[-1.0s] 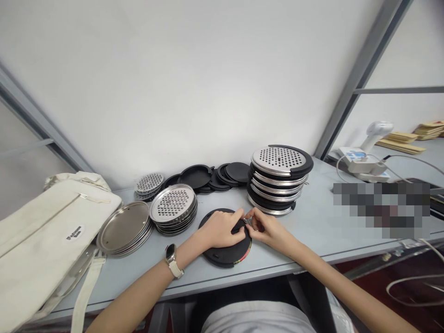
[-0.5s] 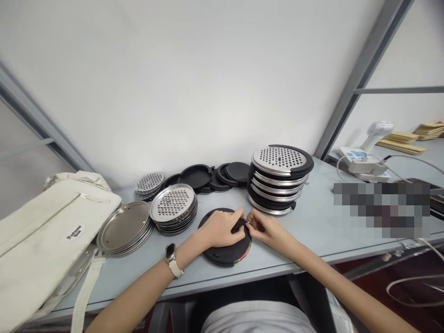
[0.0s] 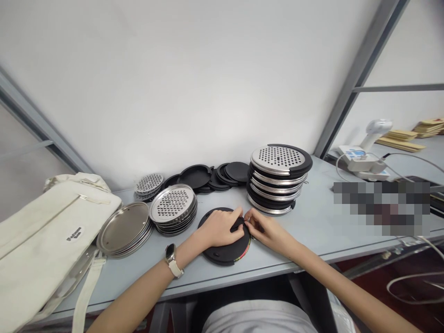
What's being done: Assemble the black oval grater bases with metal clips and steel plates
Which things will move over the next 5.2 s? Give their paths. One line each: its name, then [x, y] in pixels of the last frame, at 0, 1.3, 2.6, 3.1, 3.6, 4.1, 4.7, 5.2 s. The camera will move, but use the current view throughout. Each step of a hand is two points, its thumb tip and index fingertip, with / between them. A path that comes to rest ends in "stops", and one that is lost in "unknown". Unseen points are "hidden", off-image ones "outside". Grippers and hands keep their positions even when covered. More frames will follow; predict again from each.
right hand: [247, 223]/[247, 224] [249, 222]/[250, 219] [258, 212]/[260, 218] [253, 213]/[250, 211] [252, 215]/[253, 217] [250, 217]/[250, 221] [247, 219]/[247, 223] [246, 218]/[247, 223]

